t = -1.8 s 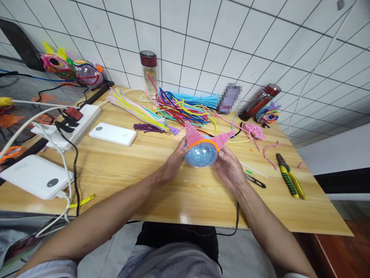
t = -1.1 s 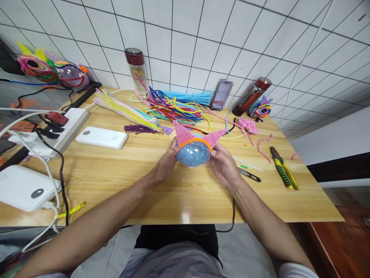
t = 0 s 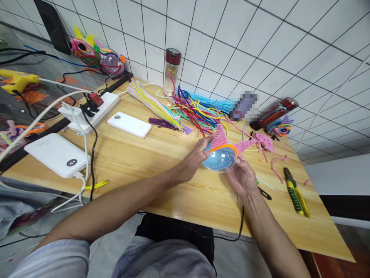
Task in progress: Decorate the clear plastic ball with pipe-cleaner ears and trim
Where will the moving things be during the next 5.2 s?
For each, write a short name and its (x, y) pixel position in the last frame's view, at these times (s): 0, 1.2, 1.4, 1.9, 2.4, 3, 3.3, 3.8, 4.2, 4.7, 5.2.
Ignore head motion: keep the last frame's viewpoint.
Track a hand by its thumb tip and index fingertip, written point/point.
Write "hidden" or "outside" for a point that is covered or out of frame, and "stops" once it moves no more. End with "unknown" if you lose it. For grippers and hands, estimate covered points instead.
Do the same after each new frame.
clear plastic ball with pink ears and orange trim: (220, 155) (218, 154) (220, 154) (222, 155) (219, 153) (214, 155) (214, 153) (208, 151) stops
left hand: (210, 152)/(219, 135) (213, 145)/(215, 144) (213, 145)/(214, 141) (215, 149)/(212, 142) (217, 153)/(209, 139) (214, 155)/(205, 142) (220, 161)/(206, 137) (215, 160)/(204, 142) (212, 159)/(200, 141) stops
right hand: (232, 158)/(231, 155) (233, 158)/(231, 148) (234, 158)/(234, 147) (236, 159)/(235, 148) (231, 157)/(227, 147) (222, 161)/(222, 149) (226, 158)/(223, 144) (213, 160)/(216, 151) (237, 162)/(234, 161) (224, 164)/(218, 160) (219, 161)/(217, 155)

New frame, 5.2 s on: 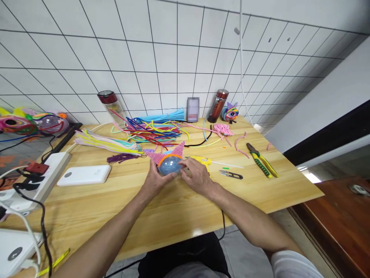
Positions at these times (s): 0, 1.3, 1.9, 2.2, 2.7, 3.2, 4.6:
left hand: (176, 172)/(162, 157) (175, 179)/(163, 162) (175, 175)/(163, 162) stops

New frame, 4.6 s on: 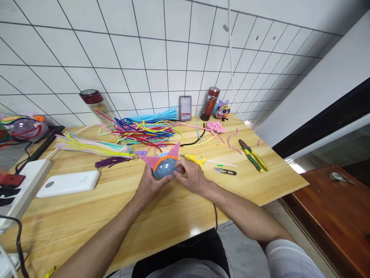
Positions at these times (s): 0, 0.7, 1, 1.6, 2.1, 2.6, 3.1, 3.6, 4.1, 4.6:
right hand: (174, 172)/(175, 169) (174, 172)/(175, 168) (174, 173)/(175, 168) (174, 172)/(175, 167) (177, 170)/(175, 167) (182, 169)/(175, 172) (177, 169)/(174, 170) stops

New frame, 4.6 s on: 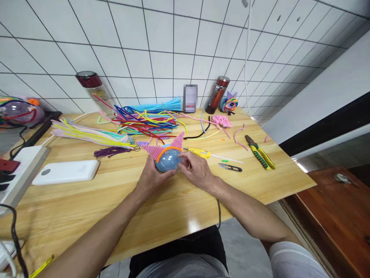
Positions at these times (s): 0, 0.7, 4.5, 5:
left hand: (175, 169)/(161, 153) (175, 169)/(161, 153) (221, 198)/(208, 203) (219, 188)/(208, 195)

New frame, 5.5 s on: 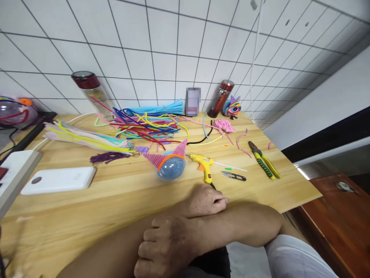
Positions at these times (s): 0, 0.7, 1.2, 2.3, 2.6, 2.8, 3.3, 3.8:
left hand: (224, 200)/(216, 208) (229, 201)/(217, 206) (232, 203)/(221, 206) (230, 203)/(218, 206) stops

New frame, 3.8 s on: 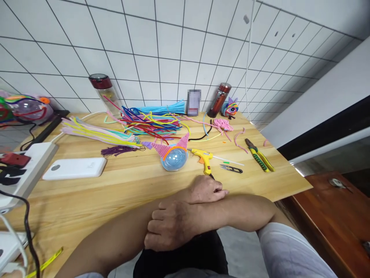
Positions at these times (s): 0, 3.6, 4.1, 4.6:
left hand: (226, 192)/(215, 196) (220, 187)/(209, 190) (221, 187)/(209, 190) (222, 190)/(213, 195)
right hand: (146, 239)/(157, 239) (224, 110)/(233, 108) (229, 114)/(235, 111) (230, 125)/(230, 129)

